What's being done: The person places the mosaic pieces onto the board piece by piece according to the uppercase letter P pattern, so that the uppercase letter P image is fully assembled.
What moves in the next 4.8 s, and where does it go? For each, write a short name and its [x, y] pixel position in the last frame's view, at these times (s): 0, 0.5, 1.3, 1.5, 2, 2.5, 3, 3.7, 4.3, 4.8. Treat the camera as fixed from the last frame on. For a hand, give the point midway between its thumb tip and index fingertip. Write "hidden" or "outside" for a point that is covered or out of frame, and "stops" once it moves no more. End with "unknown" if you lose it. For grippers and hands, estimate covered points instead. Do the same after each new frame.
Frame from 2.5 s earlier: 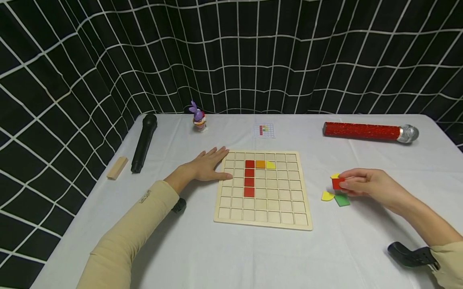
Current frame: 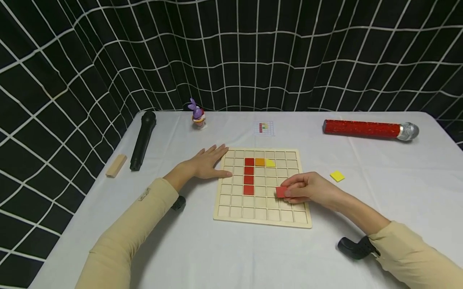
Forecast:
red square tile: [281, 192] [274, 195] [263, 199] [261, 200] [257, 200] [254, 200] [251, 201] stops
right hand: [289, 187] [283, 188] [273, 193] [270, 194] [266, 193] [263, 194] [261, 195] [263, 189] [276, 179] [294, 173]

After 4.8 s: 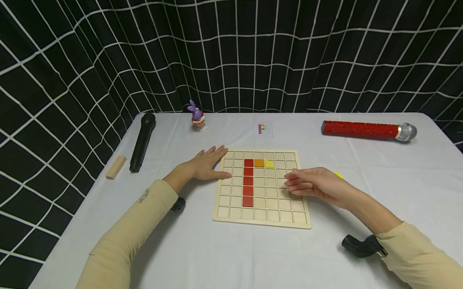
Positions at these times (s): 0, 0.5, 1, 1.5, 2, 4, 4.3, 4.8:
green square tile: [341, 199] [341, 199] [341, 199] [341, 199] [341, 199] [343, 187] [339, 182] [328, 181]
right hand: [293, 173] [313, 172] [326, 167] [330, 174] [332, 182] [338, 185] [337, 179] [328, 176]

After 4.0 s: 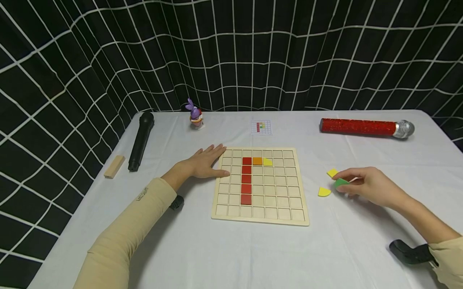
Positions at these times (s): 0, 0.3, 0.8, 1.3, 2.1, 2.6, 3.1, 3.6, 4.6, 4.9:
green square tile: [341, 185] [337, 179] [326, 178] [314, 179] [294, 179] [284, 181] [274, 182] [267, 181] [261, 178] [259, 179]
right hand: [336, 182] [334, 176] [326, 173] [316, 173] [298, 173] [289, 175] [281, 176] [274, 175] [268, 173] [267, 173]

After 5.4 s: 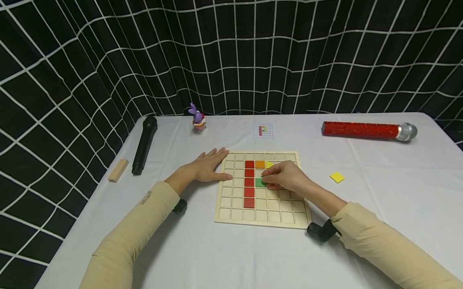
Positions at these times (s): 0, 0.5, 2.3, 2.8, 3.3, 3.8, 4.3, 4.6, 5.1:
right hand: [269, 175] [272, 171] [311, 171] [318, 175] [323, 182] [325, 188] [327, 190] stops

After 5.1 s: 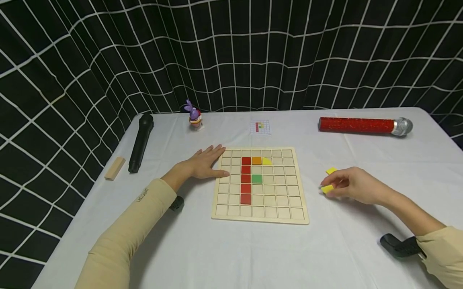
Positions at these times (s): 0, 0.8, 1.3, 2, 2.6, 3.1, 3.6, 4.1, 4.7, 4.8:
yellow quarter-circle tile: [327, 189] [316, 176] [304, 179] [288, 178] [279, 177] [273, 178] [269, 178] stops
right hand: [326, 187] [317, 172] [305, 173] [291, 172] [283, 172] [278, 172] [274, 172] [275, 171] stops

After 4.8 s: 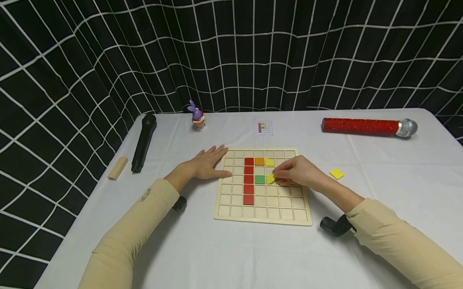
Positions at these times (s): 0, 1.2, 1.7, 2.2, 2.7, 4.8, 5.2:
right hand: [280, 172] [285, 168] [299, 158] [313, 151] [326, 148] [334, 170] [333, 170]

